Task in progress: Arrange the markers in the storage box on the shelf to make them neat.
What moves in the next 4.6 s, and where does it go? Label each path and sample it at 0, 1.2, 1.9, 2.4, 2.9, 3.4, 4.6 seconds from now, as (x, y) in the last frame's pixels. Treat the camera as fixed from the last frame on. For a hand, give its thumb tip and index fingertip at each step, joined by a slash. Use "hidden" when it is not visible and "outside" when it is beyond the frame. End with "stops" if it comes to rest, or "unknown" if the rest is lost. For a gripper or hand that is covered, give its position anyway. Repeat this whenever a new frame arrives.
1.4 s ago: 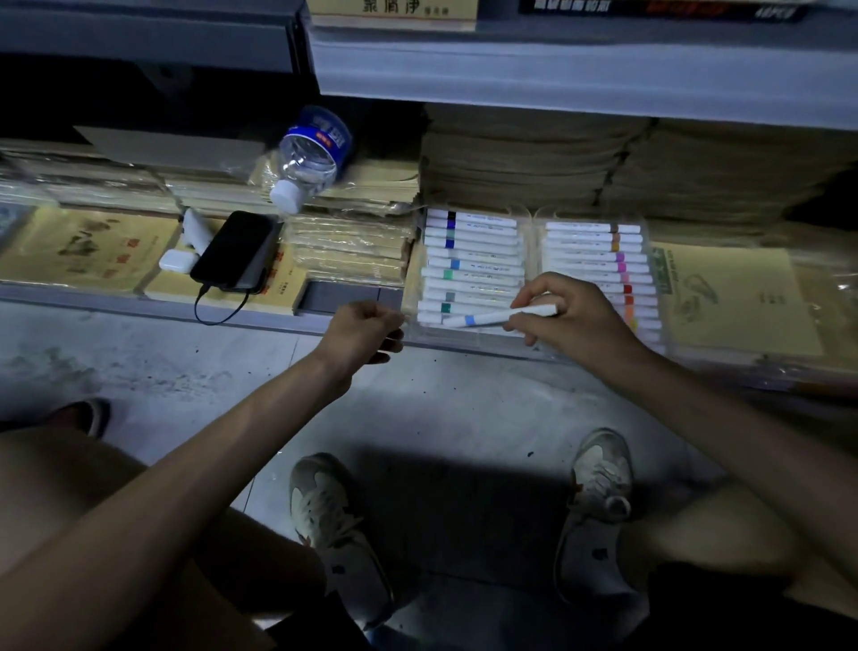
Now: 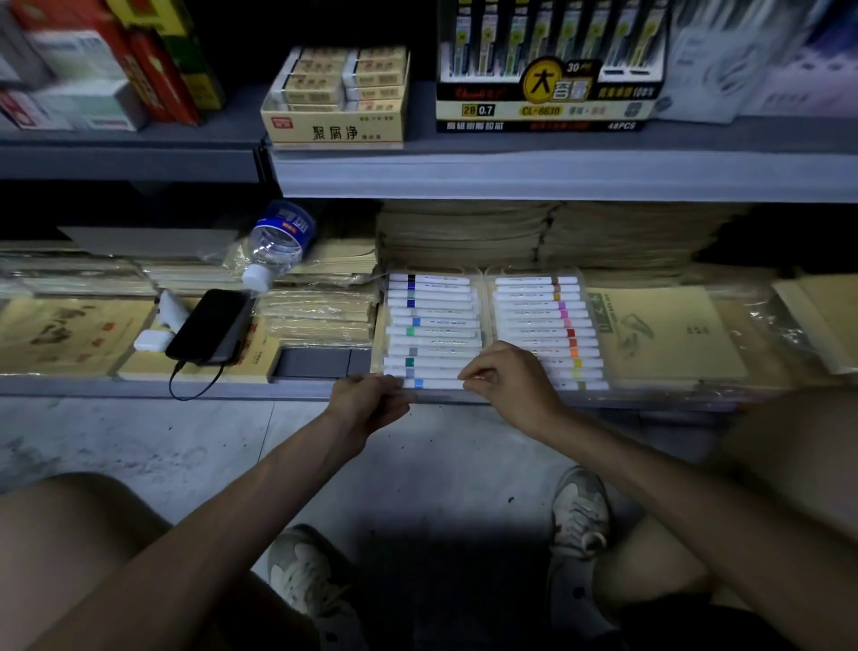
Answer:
left hand: (402, 384)/(395, 382) (402, 383)/(396, 376) (401, 383)/(392, 377) (401, 382)/(395, 383) (404, 382)/(398, 383) (407, 378)/(396, 381) (405, 337)/(398, 326)
right hand: (466, 384)/(462, 377) (466, 385)/(466, 383) (470, 388)/(473, 384) (473, 377)/(487, 409) (461, 379)/(456, 389) (459, 376)/(458, 396) (457, 351)/(471, 334)

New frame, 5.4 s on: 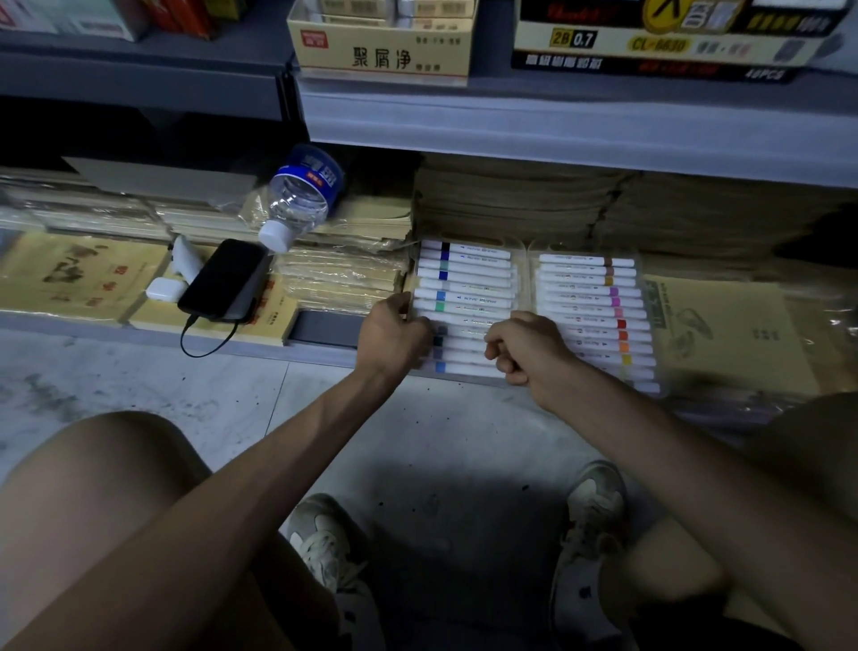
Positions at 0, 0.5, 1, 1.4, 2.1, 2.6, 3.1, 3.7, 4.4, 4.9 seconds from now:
white marker with light blue band: (465, 369) (465, 369) (465, 369) (465, 369) (465, 369) (465, 369) (465, 369) (465, 369) (479, 373) (483, 377)
left hand: (431, 326)/(431, 311) (424, 319)/(429, 307) (422, 315)/(430, 303) (419, 352)/(421, 332) (421, 355)/(423, 336) (414, 350)/(420, 337) (437, 373)/(435, 342) (423, 356)/(425, 340) (423, 367)/(419, 352) (430, 368)/(424, 355)
right hand: (492, 341)/(494, 330) (488, 329)/(511, 289) (500, 328)/(516, 289) (511, 361)/(518, 315) (514, 361)/(514, 324) (506, 373)/(517, 330) (476, 382)/(472, 359) (498, 378)/(527, 331) (512, 401)/(529, 351) (522, 413)/(532, 360)

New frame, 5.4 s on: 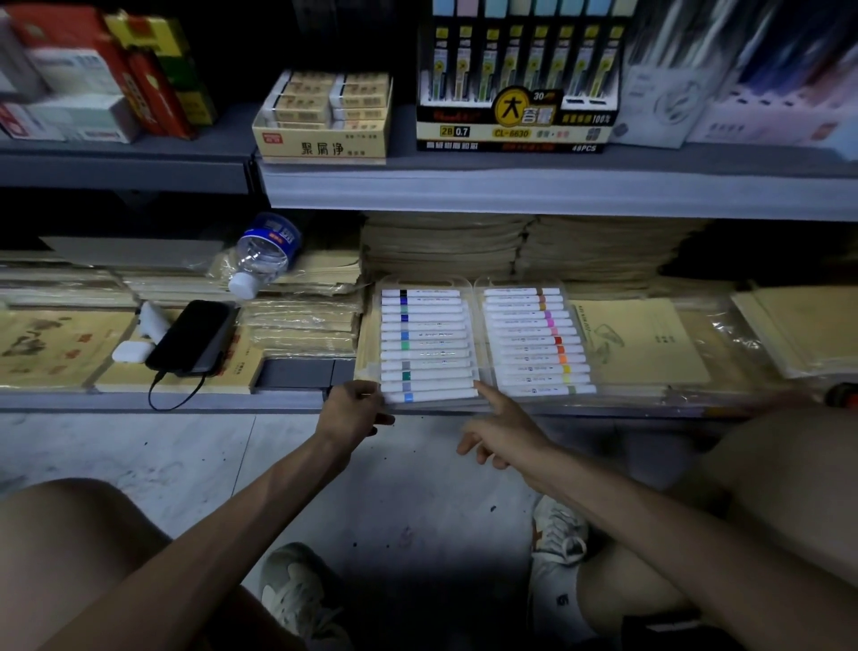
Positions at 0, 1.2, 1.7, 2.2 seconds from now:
left hand: (384, 391)/(386, 390) (400, 393)/(396, 397) (397, 375)/(393, 387) (392, 376)/(378, 380)
right hand: (466, 428)/(473, 376) (469, 440)/(478, 373) (447, 422)/(462, 353) (458, 413)/(462, 351)

